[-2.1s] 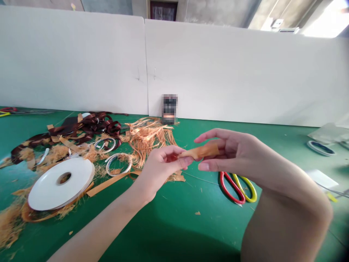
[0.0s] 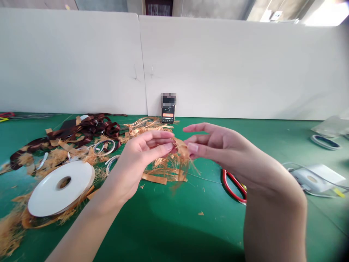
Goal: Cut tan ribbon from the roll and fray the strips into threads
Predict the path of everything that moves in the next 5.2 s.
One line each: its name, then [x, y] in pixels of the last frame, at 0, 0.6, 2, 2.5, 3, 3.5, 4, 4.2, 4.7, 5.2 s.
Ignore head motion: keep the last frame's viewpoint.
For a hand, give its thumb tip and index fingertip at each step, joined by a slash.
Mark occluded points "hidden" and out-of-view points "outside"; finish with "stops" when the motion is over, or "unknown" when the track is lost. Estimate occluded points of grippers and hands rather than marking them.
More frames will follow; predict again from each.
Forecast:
frayed tan ribbon strip: [182, 151] [180, 145] [178, 151] [177, 148] [178, 151] [183, 154] [175, 147] [181, 142] [178, 142] [183, 142]
left hand: [175, 143]/[173, 136] [182, 146]/[172, 136] [183, 149]/[178, 138] [181, 151]/[174, 140] [184, 151]/[178, 141] [184, 158]/[181, 157] [186, 154]/[182, 149] [183, 150]/[174, 148] [189, 149]/[180, 140] [178, 141]/[178, 144]
right hand: [187, 146]/[183, 132] [182, 141]/[179, 127] [180, 152]/[178, 133] [178, 157]/[181, 133] [182, 152]/[182, 133] [184, 159]/[183, 140] [181, 144]/[177, 126] [183, 135]/[184, 124] [181, 135]/[183, 126] [185, 137]/[191, 128]

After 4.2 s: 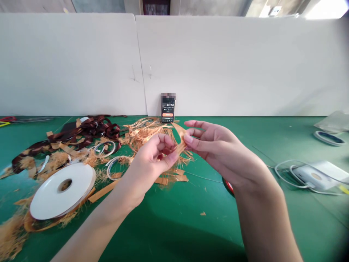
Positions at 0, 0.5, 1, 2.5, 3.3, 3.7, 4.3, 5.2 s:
red and yellow scissors: [228, 186] [228, 186] [228, 186] [228, 186] [228, 186] [228, 186] [231, 169] [254, 222]
frayed tan ribbon strip: [181, 143] [176, 142] [182, 142] [170, 180] [173, 205] [170, 215] [171, 215] [170, 178]
left hand: [182, 151]/[173, 149] [188, 149]/[179, 140] [177, 141]/[177, 145] [157, 163]/[176, 163] [129, 177]/[130, 173] [175, 222]/[167, 219] [176, 217]/[177, 211] [173, 177]/[171, 168]
right hand: [182, 136]/[183, 124] [179, 135]/[181, 126] [184, 138]/[189, 128] [176, 186]/[182, 184] [187, 223]/[190, 216] [178, 232]/[181, 231] [234, 182]/[241, 177] [247, 223]/[230, 211]

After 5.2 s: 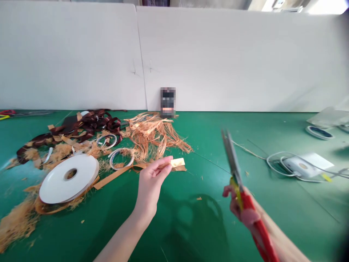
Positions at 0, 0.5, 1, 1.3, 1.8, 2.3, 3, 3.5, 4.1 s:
red and yellow scissors: [243, 198] [225, 203] [205, 209] [204, 207] [221, 199] [229, 168] [235, 175] stops
frayed tan ribbon strip: [170, 164] [168, 150] [175, 158] [174, 159] [166, 162] [170, 171] [166, 164] [154, 158] [157, 205]
frayed tan ribbon strip: [151, 169] [151, 169] [151, 169] [151, 169] [151, 169] [151, 169] [151, 169] [151, 169] [160, 170]
left hand: [173, 164]/[172, 157] [171, 151]/[165, 142] [177, 159]/[173, 150] [178, 161]/[173, 151] [170, 163]/[165, 154] [175, 173]/[168, 165] [160, 164]/[157, 159] [98, 144]/[102, 141] [157, 174]/[163, 171]

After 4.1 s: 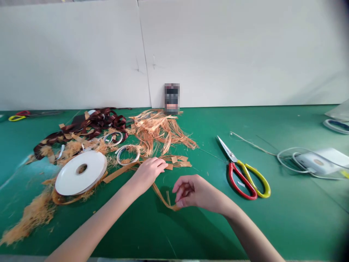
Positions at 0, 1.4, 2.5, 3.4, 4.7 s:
frayed tan ribbon strip: [162, 199] [178, 181] [166, 183] [178, 172] [190, 172]
frayed tan ribbon strip: [165, 166] [173, 185] [168, 189] [177, 176] [185, 180]
frayed tan ribbon strip: [173, 158] [173, 158] [173, 158] [177, 162] [181, 164]
thin metal wire: [210, 154] [210, 154] [210, 154] [210, 154] [199, 146]
left hand: [163, 170]/[168, 167] [177, 167]/[176, 169] [168, 201]/[172, 159] [181, 182]/[177, 162] [162, 168]/[165, 165]
right hand: [176, 208]/[175, 195] [186, 177]/[185, 172] [171, 191]/[174, 185] [184, 168]/[183, 165] [205, 150]/[204, 152]

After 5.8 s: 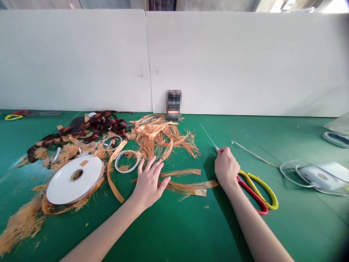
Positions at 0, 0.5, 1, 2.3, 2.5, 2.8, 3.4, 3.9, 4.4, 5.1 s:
frayed tan ribbon strip: [194, 186] [194, 186] [194, 186] [194, 186] [194, 186] [194, 186] [176, 169] [169, 170] [180, 169] [181, 169]
frayed tan ribbon strip: [187, 191] [187, 191] [187, 191] [187, 191] [187, 191] [187, 191] [179, 173] [182, 178] [186, 177] [183, 181]
frayed tan ribbon strip: [181, 172] [181, 172] [181, 172] [181, 172] [181, 172] [181, 172] [173, 155] [173, 158] stops
pile of frayed tan threads: [161, 136] [163, 136] [172, 133] [171, 128] [174, 129] stops
left hand: [168, 177]/[166, 164] [194, 160]/[192, 153] [182, 148]/[178, 145] [166, 150]/[160, 147] [179, 142]/[177, 139] [176, 149]/[172, 148] [171, 166]/[166, 151] [190, 202]/[191, 183] [187, 188]/[189, 177] [173, 188]/[178, 176]
right hand: [220, 150]/[220, 152] [219, 150]/[218, 153] [217, 150]/[217, 154] [217, 150]/[216, 154] [219, 150]/[218, 152] [217, 150]/[216, 151] [190, 160]/[185, 158] [185, 165]/[191, 164] [191, 173]/[192, 162] [192, 176]/[186, 172]

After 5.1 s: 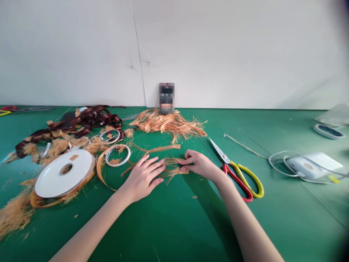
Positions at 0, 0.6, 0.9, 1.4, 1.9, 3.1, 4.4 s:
frayed tan ribbon strip: [168, 161] [167, 162] [162, 161] [170, 165] [168, 164] [157, 159] [171, 161]
frayed tan ribbon strip: [172, 172] [174, 173] [166, 172] [172, 175] [164, 175] [164, 175] [174, 165]
left hand: [162, 179]/[168, 168] [172, 187]/[172, 170] [135, 168]/[131, 162] [170, 181]/[171, 164] [167, 169]/[168, 154] [135, 159]/[132, 156] [175, 178]/[177, 166]
right hand: [182, 168]/[176, 164] [182, 168]/[178, 164] [182, 169]/[179, 166] [180, 171]/[174, 166] [174, 163]/[172, 146] [180, 163]/[180, 158] [183, 158]/[175, 154]

